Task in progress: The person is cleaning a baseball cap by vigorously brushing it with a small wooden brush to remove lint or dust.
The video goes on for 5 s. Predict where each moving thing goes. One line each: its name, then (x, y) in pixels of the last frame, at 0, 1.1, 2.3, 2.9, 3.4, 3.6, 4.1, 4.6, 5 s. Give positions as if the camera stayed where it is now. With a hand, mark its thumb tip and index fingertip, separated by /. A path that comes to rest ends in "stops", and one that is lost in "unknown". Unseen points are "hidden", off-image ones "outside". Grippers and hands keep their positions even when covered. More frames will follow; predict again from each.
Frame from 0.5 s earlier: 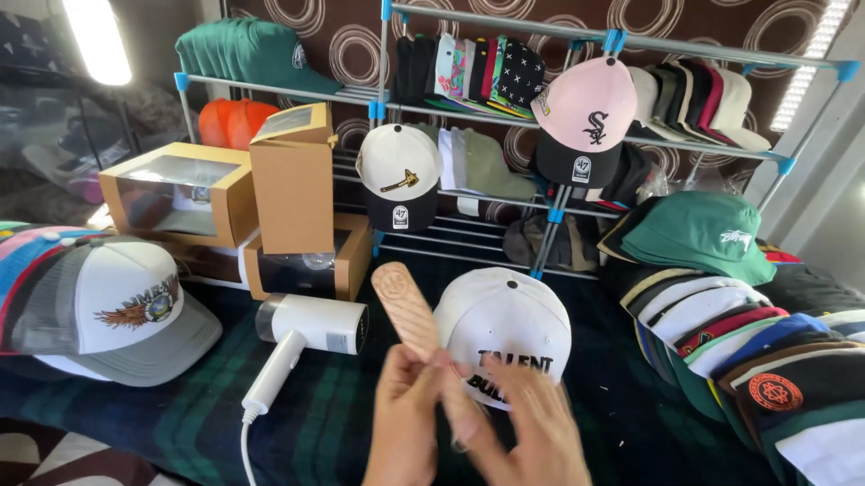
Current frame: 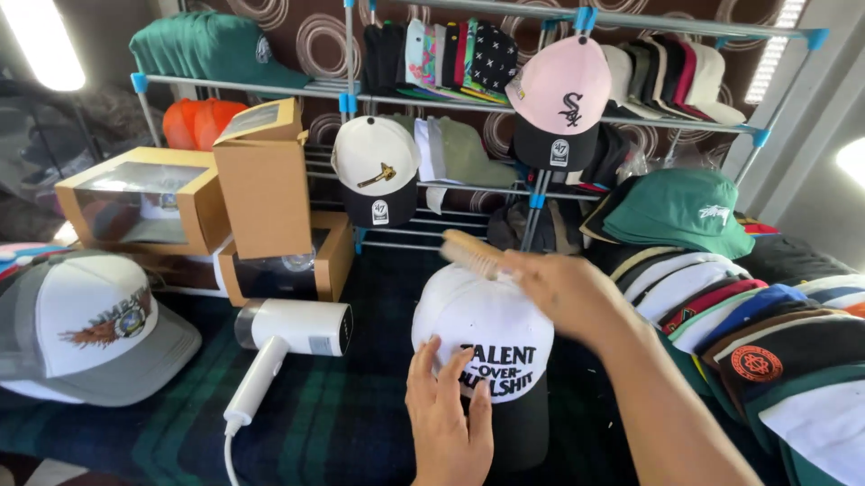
white cap with black brim and lettering: (484, 354) (482, 347) (480, 355) (484, 361) (487, 324) (478, 261) (468, 260) (503, 248) (514, 388)
small wooden brush: (489, 261) (506, 446) (652, 408) (637, 384) (649, 393) stops
left hand: (481, 385)/(470, 355) (430, 399)/(433, 397) (425, 410)/(433, 415) (427, 379)/(406, 360) (440, 308)/(414, 305) (445, 239)/(425, 238) (431, 252)/(413, 253) (436, 254)/(440, 240) (372, 363)/(415, 363)
right hand: (514, 281)/(504, 278) (560, 485)/(556, 447) (674, 463)/(674, 447) (621, 389)/(631, 379) (554, 297)/(514, 303) (537, 235)/(506, 239) (519, 238)/(507, 261) (561, 223)/(577, 194) (503, 303)/(505, 308)

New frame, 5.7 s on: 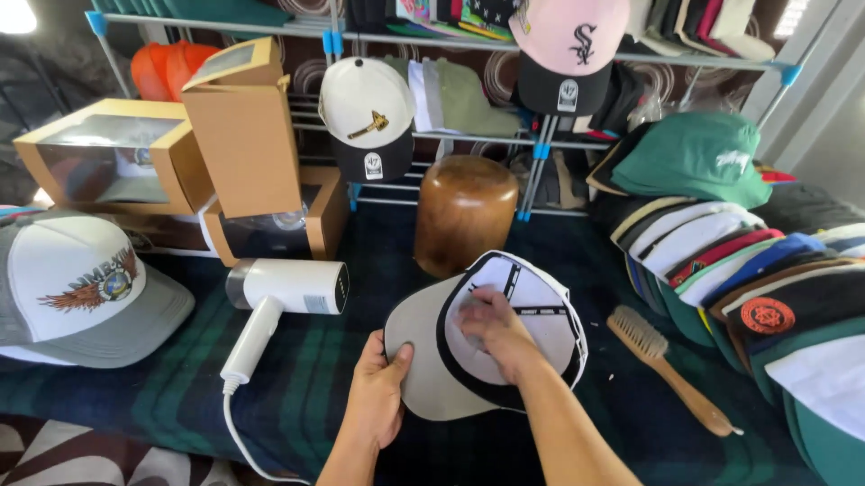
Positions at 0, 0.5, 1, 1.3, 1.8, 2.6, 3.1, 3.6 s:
white cap with black brim and lettering: (487, 337) (486, 338) (484, 338) (472, 333) (487, 351) (502, 352) (495, 325) (523, 336)
small wooden brush: (665, 364) (665, 364) (665, 364) (665, 364) (665, 364) (659, 340) (582, 315) (471, 340)
white curved cap insert: (468, 354) (467, 354) (471, 345) (481, 328) (622, 190) (491, 252) stops
left hand: (407, 346)/(407, 336) (406, 344)/(407, 334) (402, 346)/(401, 331) (394, 343)/(391, 332) (402, 351)/(400, 341) (412, 347)/(409, 335) (442, 362)/(413, 316) (441, 367)/(431, 325)
right hand: (458, 324)/(470, 298) (455, 307)/(468, 286) (470, 306)/(480, 308) (489, 321)/(485, 312) (644, 165)/(662, 138) (639, 340)/(661, 320) (617, 349)/(612, 330) (494, 370)/(501, 382)

